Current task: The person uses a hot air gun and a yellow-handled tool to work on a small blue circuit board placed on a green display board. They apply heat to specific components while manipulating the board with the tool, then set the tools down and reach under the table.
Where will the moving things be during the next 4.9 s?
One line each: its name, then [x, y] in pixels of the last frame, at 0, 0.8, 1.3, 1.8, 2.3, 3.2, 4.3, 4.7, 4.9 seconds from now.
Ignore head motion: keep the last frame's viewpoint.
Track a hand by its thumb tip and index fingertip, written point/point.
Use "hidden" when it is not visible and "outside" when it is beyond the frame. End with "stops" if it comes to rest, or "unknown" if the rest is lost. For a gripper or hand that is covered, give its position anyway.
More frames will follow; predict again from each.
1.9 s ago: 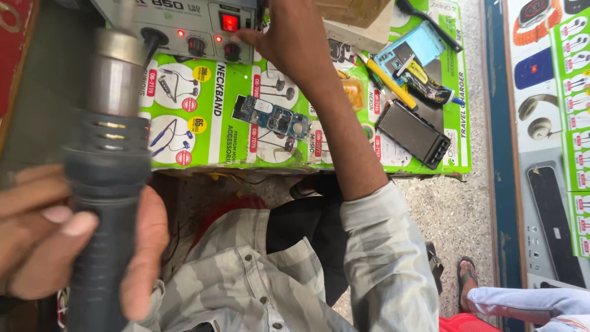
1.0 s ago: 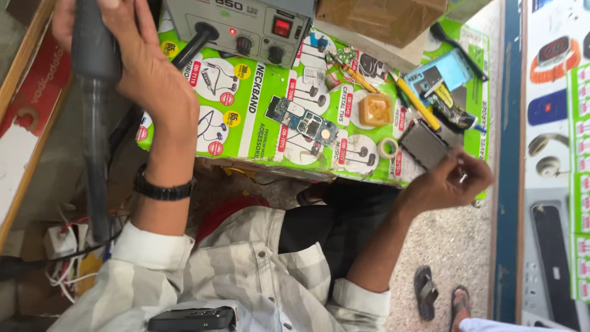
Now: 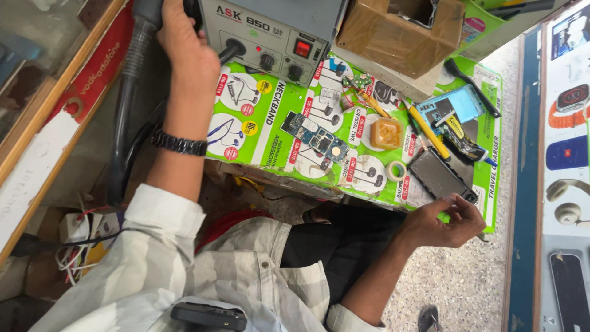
black hot air gun: [147, 9] [171, 10] [170, 22] [169, 20] [169, 20] [169, 20] hidden hidden hidden
left hand: outside/[177, 7] outside/[182, 13] outside/[172, 15] [305, 180]/[306, 191] [375, 329]/[367, 312] [359, 324]/[350, 316] [166, 283]/[167, 293] [187, 276]/[187, 276] [183, 269]/[187, 266]
right hand: [454, 198]/[460, 201] [454, 197]/[455, 201] [457, 196]/[459, 199] [389, 228]/[397, 233] [339, 240]/[344, 233] [286, 211]/[277, 193] [235, 230]/[224, 214] [214, 223]/[222, 215] [213, 219]/[228, 223]

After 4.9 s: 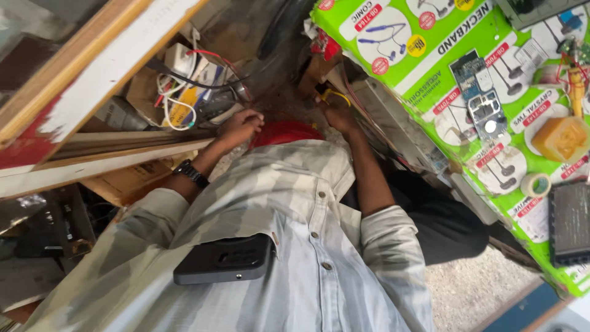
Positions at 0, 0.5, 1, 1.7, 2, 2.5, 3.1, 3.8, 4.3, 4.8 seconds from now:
yellow-handled soldering iron with yellow cord: [330, 94] [295, 98] [266, 103] [286, 117] [307, 116] [328, 130] [348, 118] hidden hidden hidden
left hand: [257, 115]/[260, 115] [277, 107]/[290, 119] [270, 114]/[268, 125] [287, 134]/[275, 135] [293, 130]/[285, 124] [322, 126]/[299, 123] [308, 111]/[283, 133] [271, 130]/[271, 141] [267, 145]/[268, 155] [242, 151]/[246, 159]
right hand: [310, 92]/[318, 107] [316, 94]/[307, 89] [293, 104]/[293, 117] [143, 70]/[163, 66] [230, 69]/[242, 71] [340, 165]/[382, 166] [315, 157]/[331, 133] [332, 189]/[336, 162] [444, 215]/[439, 201] [283, 110]/[283, 100]

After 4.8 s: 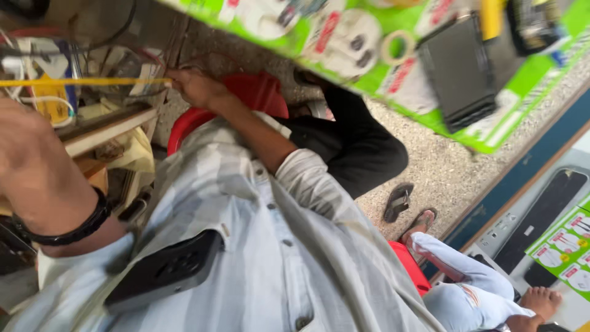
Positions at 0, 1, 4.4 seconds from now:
left hand: [79, 154]/[99, 160] [147, 129]/[145, 131] unknown
right hand: [160, 84]/[157, 73] [196, 87]/[195, 79] [130, 185]/[129, 179]

